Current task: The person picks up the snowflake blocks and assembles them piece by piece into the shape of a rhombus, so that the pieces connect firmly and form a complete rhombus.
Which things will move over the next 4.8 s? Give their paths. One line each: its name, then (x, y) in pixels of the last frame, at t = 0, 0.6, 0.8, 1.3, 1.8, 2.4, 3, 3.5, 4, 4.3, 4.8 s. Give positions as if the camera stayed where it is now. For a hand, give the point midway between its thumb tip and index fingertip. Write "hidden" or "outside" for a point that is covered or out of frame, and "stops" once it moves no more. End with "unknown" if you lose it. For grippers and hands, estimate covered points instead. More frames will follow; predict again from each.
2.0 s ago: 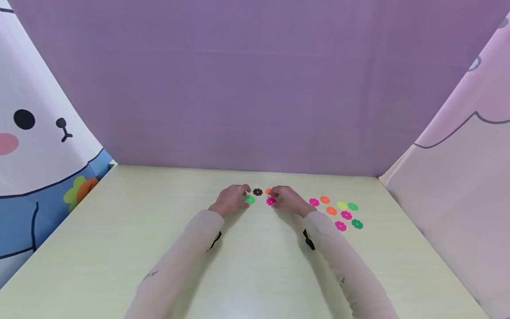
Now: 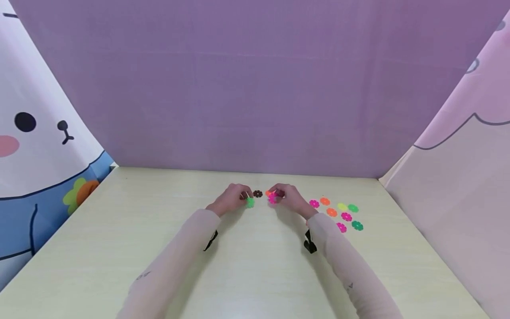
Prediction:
light green snowflake block: (250, 202) (251, 195) (251, 197) (250, 202) (249, 203) (248, 206) (246, 207) (242, 206) (238, 205) stops
pink snowflake block: (273, 198) (269, 193) (266, 197) (261, 201) (259, 203) (256, 205) (254, 206) (251, 205) (247, 205) stops
left hand: (248, 200) (249, 195) (249, 197) (248, 202) (247, 203) (245, 206) (245, 208) (241, 207) (235, 207) stops
right hand: (271, 197) (269, 192) (266, 194) (261, 198) (258, 199) (254, 202) (252, 204) (255, 199) (264, 193) stops

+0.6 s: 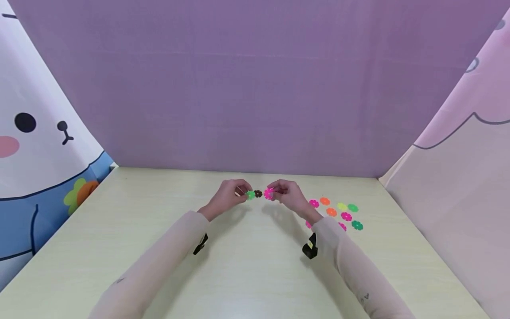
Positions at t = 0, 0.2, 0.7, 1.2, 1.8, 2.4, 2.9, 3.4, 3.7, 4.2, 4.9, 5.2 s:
light green snowflake block: (251, 195) (251, 197) (250, 202) (249, 203) (247, 205) (246, 207) (242, 206) (237, 205) (236, 207) stops
pink snowflake block: (269, 193) (265, 196) (261, 201) (258, 202) (256, 205) (254, 206) (251, 205) (246, 204) (244, 205) stops
left hand: (249, 195) (249, 197) (247, 202) (246, 203) (245, 206) (245, 208) (241, 207) (235, 207) stops
right hand: (268, 192) (265, 193) (260, 198) (257, 199) (254, 202) (252, 204) (255, 199) (264, 193) (263, 192) (261, 191) (255, 194) (255, 194)

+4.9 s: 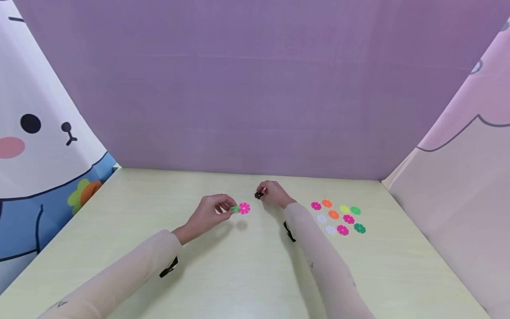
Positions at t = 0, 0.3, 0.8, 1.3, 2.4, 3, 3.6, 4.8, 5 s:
dark brown snowflake block: (259, 195) (259, 194) (260, 195) (261, 192) (256, 205) (254, 206) stops
right hand: (257, 196) (257, 195) (258, 194) (259, 191) (256, 203) (254, 204) (252, 205) (264, 199) (270, 195)

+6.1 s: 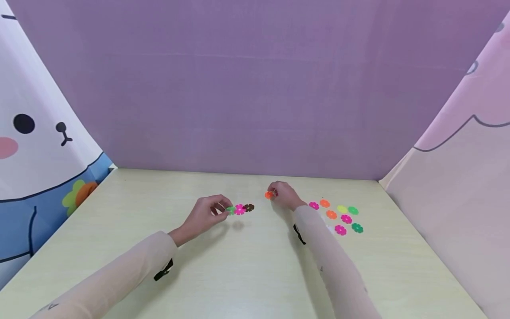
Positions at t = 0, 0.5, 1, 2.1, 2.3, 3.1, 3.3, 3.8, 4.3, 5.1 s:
orange snowflake block: (269, 195) (269, 194) (268, 195) (268, 192) (267, 194) (260, 203) stops
right hand: (269, 195) (268, 195) (267, 195) (267, 190) (266, 193) (259, 201) (259, 201) (258, 203) stops

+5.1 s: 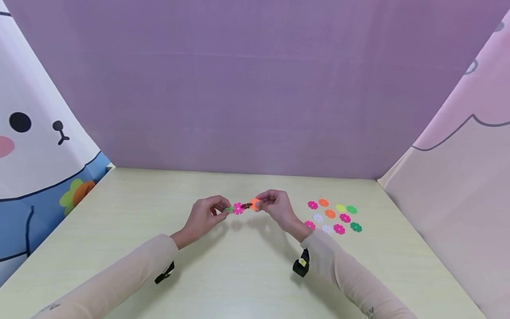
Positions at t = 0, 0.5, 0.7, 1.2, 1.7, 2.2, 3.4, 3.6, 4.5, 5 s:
pink snowflake block: hidden hidden hidden hidden (279, 194) (279, 194) (278, 191) (276, 194) (263, 206) (261, 205)
right hand: (255, 204) (255, 202) (256, 200) (271, 193) (277, 192) (278, 196) (278, 191) (277, 194) (263, 205) (260, 206)

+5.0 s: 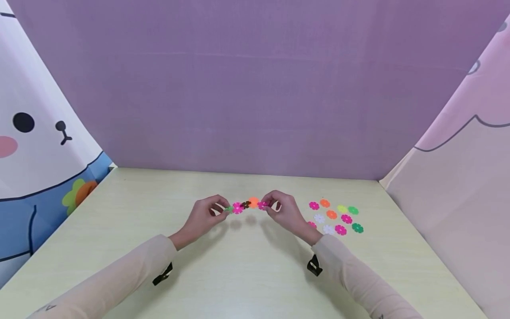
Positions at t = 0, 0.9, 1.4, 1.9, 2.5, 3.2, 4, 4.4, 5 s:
light green snowflake block: (229, 209) (228, 219) (228, 225) hidden hidden hidden (220, 234) stops
pink snowflake block: (237, 208) (238, 210) (237, 219) (233, 221) (233, 223) (233, 227) (229, 227) (228, 225) (227, 223)
orange snowflake block: (253, 203) (254, 203) (249, 205) (247, 206) (245, 209) (245, 212) (239, 208) (234, 206) (231, 203)
pink snowflake block: (262, 206) (262, 205) (259, 205) (256, 207) (254, 210) (253, 213) (248, 207) (243, 202) (239, 199)
left hand: (228, 212) (235, 209) (242, 207) (244, 208) (244, 211) (244, 215) (238, 211) (233, 209) (231, 205)
right hand: (262, 206) (260, 206) (257, 206) (255, 208) (254, 210) (252, 213) (267, 208) (295, 213) (311, 226)

